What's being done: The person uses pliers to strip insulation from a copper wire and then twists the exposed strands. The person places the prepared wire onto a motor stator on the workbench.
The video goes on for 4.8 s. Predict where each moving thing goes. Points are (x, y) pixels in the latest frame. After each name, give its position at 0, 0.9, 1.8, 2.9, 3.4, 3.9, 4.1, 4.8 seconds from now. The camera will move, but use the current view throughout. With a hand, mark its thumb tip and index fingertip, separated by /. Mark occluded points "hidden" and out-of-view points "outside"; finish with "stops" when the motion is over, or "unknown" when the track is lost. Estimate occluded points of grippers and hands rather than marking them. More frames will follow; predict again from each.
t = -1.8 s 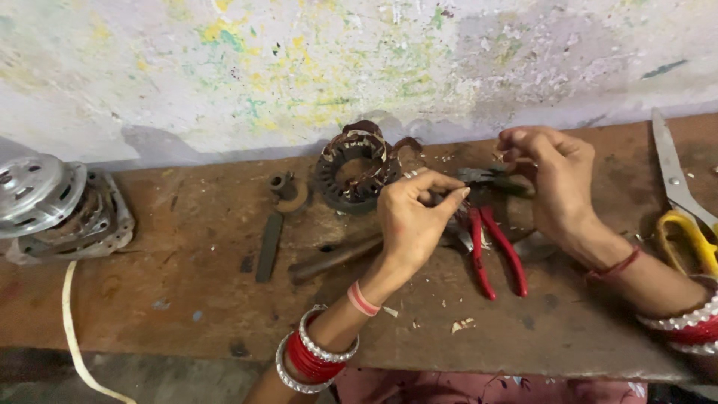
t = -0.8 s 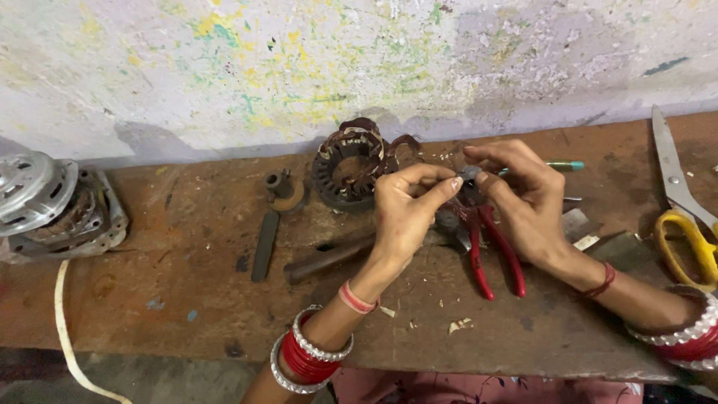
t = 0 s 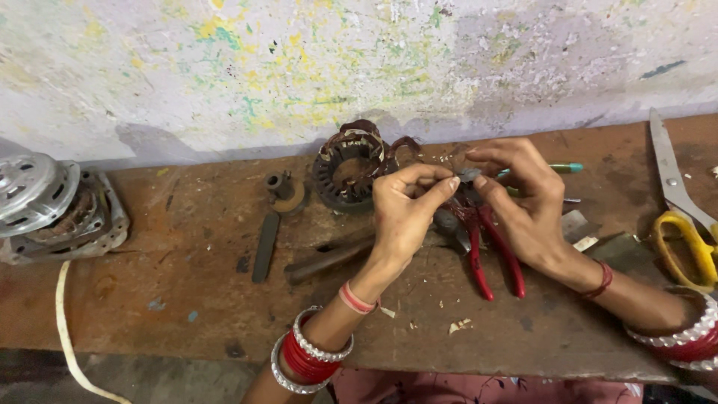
small copper wire bundle: (435, 186) (462, 194) (461, 204) (465, 207) (464, 200) (462, 200) (457, 200) (457, 193)
left hand: (454, 182)/(454, 174) (460, 190)/(458, 181) (456, 182)/(458, 177) (456, 180)/(462, 178) (462, 182)/(466, 162) (460, 186)/(463, 178) (453, 178)/(458, 176) (452, 181)/(457, 175)
right hand: (482, 180)/(472, 153) (473, 179)/(468, 173) (489, 174)/(477, 174) (477, 179)/(481, 179) (481, 177)/(483, 176) (477, 181)/(477, 182) (473, 186)/(477, 186) (482, 174)/(482, 173)

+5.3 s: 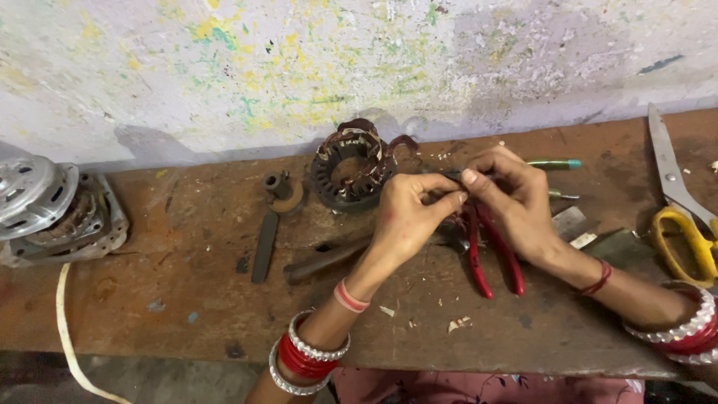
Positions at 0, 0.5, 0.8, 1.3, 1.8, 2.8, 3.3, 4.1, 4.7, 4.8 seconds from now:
small copper wire bundle: (461, 202) (434, 190) (418, 178) (448, 177) (453, 180) (466, 178) (452, 175) (463, 178) hidden hidden
left hand: (460, 198)/(463, 189) (455, 189)/(457, 176) (438, 180)/(432, 164) (458, 186)/(447, 163) (460, 186)/(449, 211) (461, 188)/(450, 192) (450, 179)/(448, 178) (457, 186)/(448, 188) (220, 313)/(223, 304) (239, 326)/(240, 323)
right hand: (468, 178)/(465, 180) (497, 157)/(498, 134) (445, 217)/(436, 172) (467, 187)/(459, 162) (472, 186)/(460, 161) (478, 170)/(479, 177) (454, 200)/(454, 160) (473, 176)/(459, 162) (464, 172)/(457, 149) (459, 178)/(452, 154)

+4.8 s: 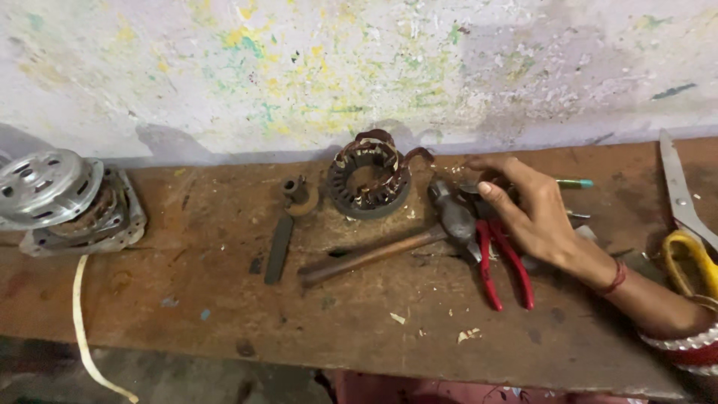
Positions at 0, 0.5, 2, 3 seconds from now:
motor stator with copper windings: (369, 177) (369, 177) (393, 163) (400, 177)
left hand: (261, 318)/(261, 315) (287, 346)/(284, 343) (398, 208)/(389, 173) (408, 168)/(404, 166)
right hand: (485, 186)/(478, 162) (492, 186)/(492, 175) (496, 194)/(503, 176) (492, 195)/(507, 178)

